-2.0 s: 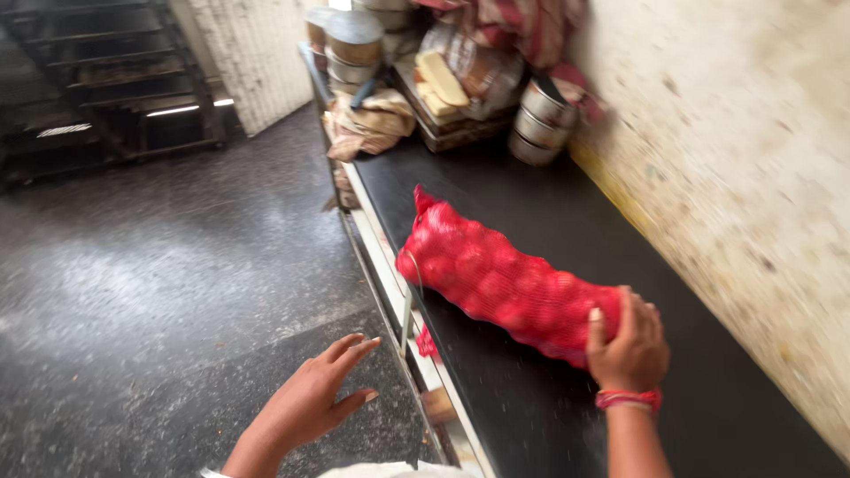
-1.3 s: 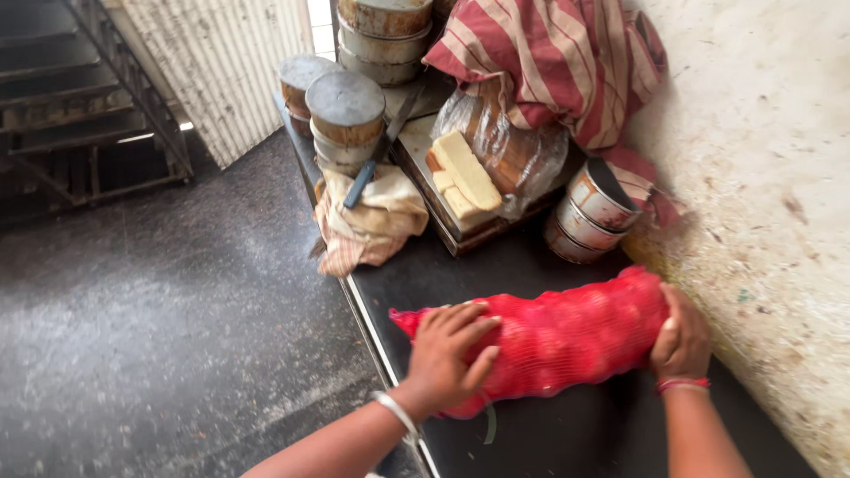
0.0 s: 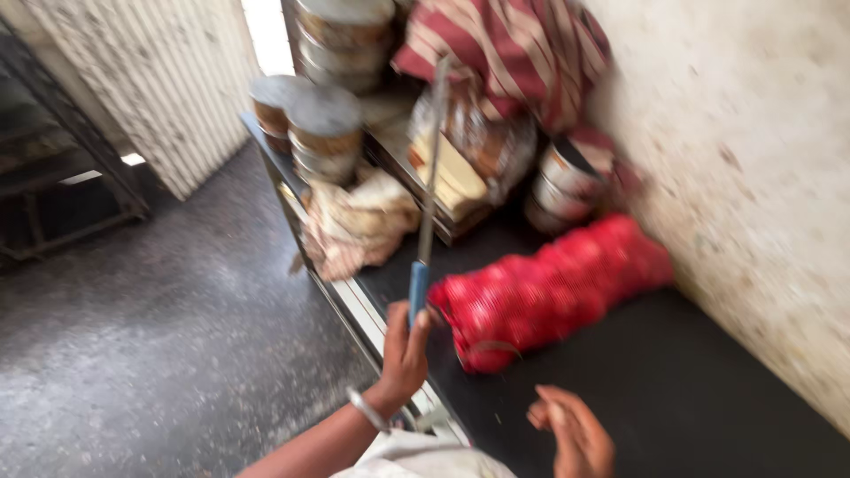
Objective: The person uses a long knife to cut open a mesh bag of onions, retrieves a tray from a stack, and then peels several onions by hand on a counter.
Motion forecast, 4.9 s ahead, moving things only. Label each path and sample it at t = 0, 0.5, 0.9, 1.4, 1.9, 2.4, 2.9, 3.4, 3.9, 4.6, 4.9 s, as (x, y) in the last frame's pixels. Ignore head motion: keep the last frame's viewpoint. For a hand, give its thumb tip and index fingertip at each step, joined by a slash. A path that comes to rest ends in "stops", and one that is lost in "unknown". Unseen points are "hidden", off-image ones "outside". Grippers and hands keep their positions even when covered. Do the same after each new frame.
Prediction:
long knife with blue handle: (430, 193) (567, 388) (548, 325) (457, 312) (441, 323) (492, 338) (503, 307) (456, 344) (443, 329) (439, 328) (424, 290)
left hand: (424, 316)/(430, 319) outside (481, 463)/(469, 455) (364, 422)/(362, 416) (393, 414)/(393, 402) (397, 429)/(396, 415) (418, 325)/(403, 305) (421, 325)/(415, 345) stops
right hand: (552, 409)/(551, 382) outside (549, 439)/(542, 425) (476, 394)/(486, 394) (469, 387)/(483, 385) (482, 393)/(495, 388) (497, 417)/(498, 421) (492, 449)/(503, 400) (481, 417)/(470, 365) (472, 407)/(463, 356) (439, 353)/(431, 309)

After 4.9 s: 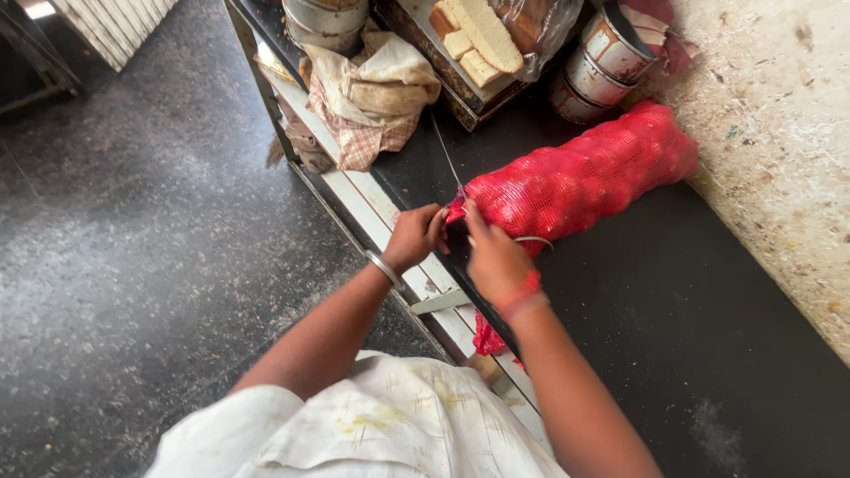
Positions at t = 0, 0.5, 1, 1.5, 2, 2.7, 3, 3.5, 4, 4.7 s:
long knife with blue handle: (457, 179) (457, 190) (484, 232) (503, 251) (482, 245) (516, 253) (467, 238) (484, 252) (556, 335) (471, 243)
left hand: (447, 212)/(443, 231) (448, 211)/(443, 231) (447, 218)/(439, 237) (450, 217)/(440, 236) (437, 228)/(423, 235) (459, 242)/(449, 230) (448, 247)/(432, 254) (441, 243)/(426, 252) (442, 249)/(427, 254) (434, 247)/(418, 253)
right hand: (474, 245)/(468, 200) (485, 258)/(474, 211) (528, 307)/(511, 260) (551, 332)/(534, 282) (534, 326)/(524, 280) (560, 345)/(559, 303) (523, 317)/(510, 277) (546, 315)/(522, 279) (609, 398)/(593, 362) (539, 290)/(499, 258)

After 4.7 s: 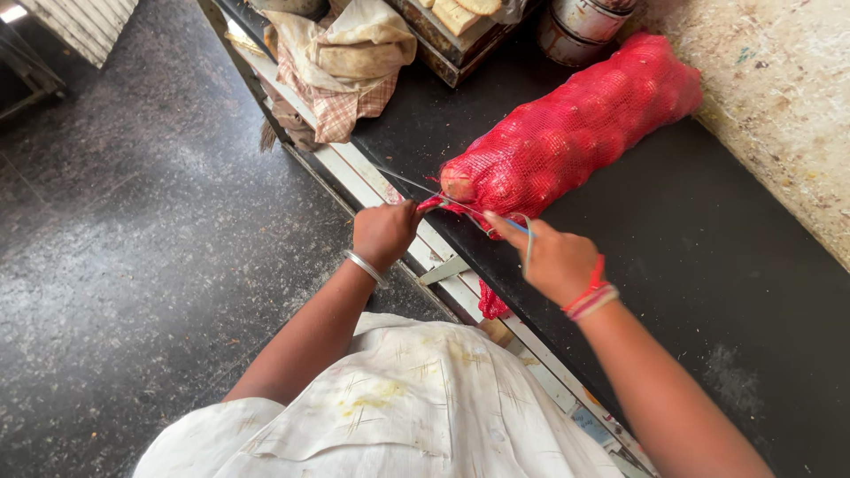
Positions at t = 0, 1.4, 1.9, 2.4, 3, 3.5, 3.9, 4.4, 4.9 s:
red mesh bag of onions: (571, 129) (602, 129) (662, 134) (708, 207) (705, 199) (788, 321) outside outside outside
long knife with blue handle: (458, 203) (651, 314) (726, 327) (806, 244) (764, 221) outside outside outside outside
large pinkish onion: hidden hidden hidden hidden hidden hidden hidden (779, 475) (684, 369)
left hand: (424, 212)/(410, 220) (489, 223)/(495, 134) (548, 249)/(561, 152) (666, 298)/(620, 236) (656, 176)/(611, 135) (749, 336)/(675, 299) outside/(815, 428) outside (735, 410)/(772, 379)
right hand: (534, 246)/(489, 216) (588, 392)/(615, 375) (632, 380)/(623, 381) (728, 286)/(714, 274) (712, 292)/(697, 280) outside/(834, 409) outside outside outside/(837, 470)

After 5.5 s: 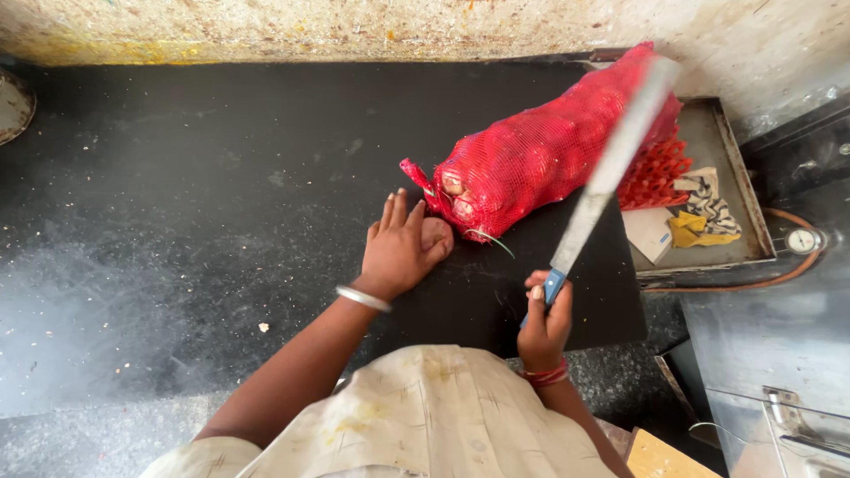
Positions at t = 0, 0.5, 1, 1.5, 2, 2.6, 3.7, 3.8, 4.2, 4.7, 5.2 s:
long knife with blue handle: (600, 183) (492, 186) (471, 192) (441, 189) (453, 186) (444, 185) (482, 247) (489, 256) (507, 280) (482, 248) (480, 255)
large pinkish onion: (436, 236) hidden hidden hidden (384, 233) stops
left hand: (445, 243)/(421, 196) (457, 259)/(455, 221) (445, 235)/(455, 209) (443, 249)/(446, 237) (453, 250)/(457, 226) (464, 256)/(461, 247) (450, 252)/(454, 247) stops
right hand: (538, 287)/(538, 273) (508, 291)/(508, 279) (495, 288)/(494, 274) (481, 262)/(493, 259) (495, 271)/(504, 263) (485, 263)/(496, 258) (525, 323)/(535, 322) (531, 332)/(541, 329) (553, 354)/(558, 347) (522, 326)/(527, 322) (519, 332)/(534, 329)

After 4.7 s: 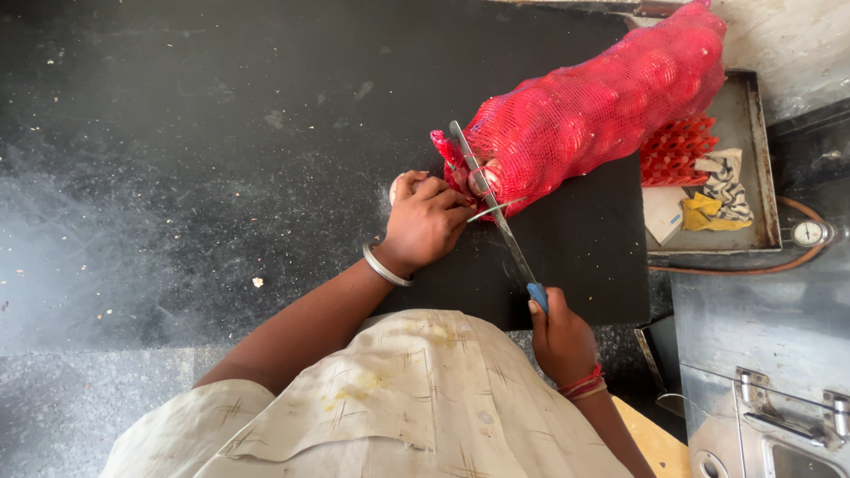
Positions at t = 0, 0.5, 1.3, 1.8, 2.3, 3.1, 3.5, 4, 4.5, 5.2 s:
red mesh bag of onions: (598, 109) (590, 111) (585, 104) (594, 108) (590, 105) (595, 105) (603, 105) (601, 103) (601, 103) (598, 76)
long knife with blue handle: (498, 216) (494, 224) (471, 182) (448, 140) (482, 193) (476, 173) (447, 141) (481, 148) (715, 87) outside
large pinkish onion: (397, 191) (397, 191) hidden hidden hidden hidden hidden hidden (431, 182) (492, 163)
small pale onion: hidden hidden hidden hidden hidden hidden (448, 131) (448, 131) (429, 124) (455, 113)
small purple onion: hidden hidden hidden hidden hidden hidden (464, 165) (464, 165) (456, 153) (486, 128)
left hand: (464, 219)/(469, 213) (464, 219)/(471, 214) (452, 196)/(454, 193) (454, 203)/(451, 200) (453, 199)/(450, 195) (459, 201)/(455, 193) (458, 204)/(455, 195) (450, 214)/(437, 170) (449, 206)/(441, 118) (520, 175)/(479, 113)
right hand: (533, 302)/(537, 298) (527, 307)/(541, 305) (498, 266)/(513, 265) (474, 224)/(494, 220) (515, 277)/(531, 278) (508, 261)/(528, 261) (481, 225)/(501, 226) (515, 241)/(533, 247) (590, 192)/(604, 187) (606, 106)/(631, 75)

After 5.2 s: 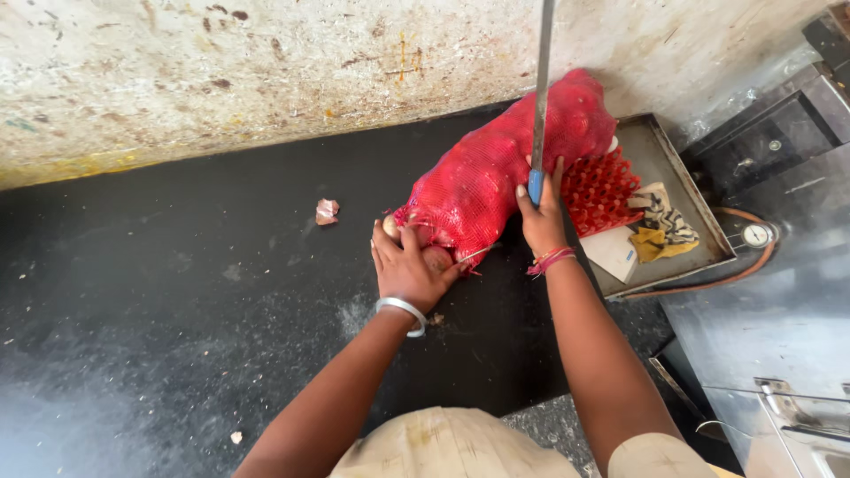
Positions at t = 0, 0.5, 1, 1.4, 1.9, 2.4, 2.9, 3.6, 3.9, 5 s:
long knife with blue handle: (541, 93) (531, 209) (440, 277) (287, 310) outside outside outside hidden hidden hidden
large pinkish onion: (436, 260) (425, 274) (425, 274) (425, 274) hidden hidden hidden hidden hidden hidden
left hand: (461, 267)/(410, 224) (438, 313)/(385, 240) (361, 385)/(336, 361) outside/(155, 464) unknown
right hand: (520, 188)/(532, 159) (509, 305)/(520, 277) (465, 346)/(473, 332) (340, 384)/(340, 380) outside outside outside outside outside unknown

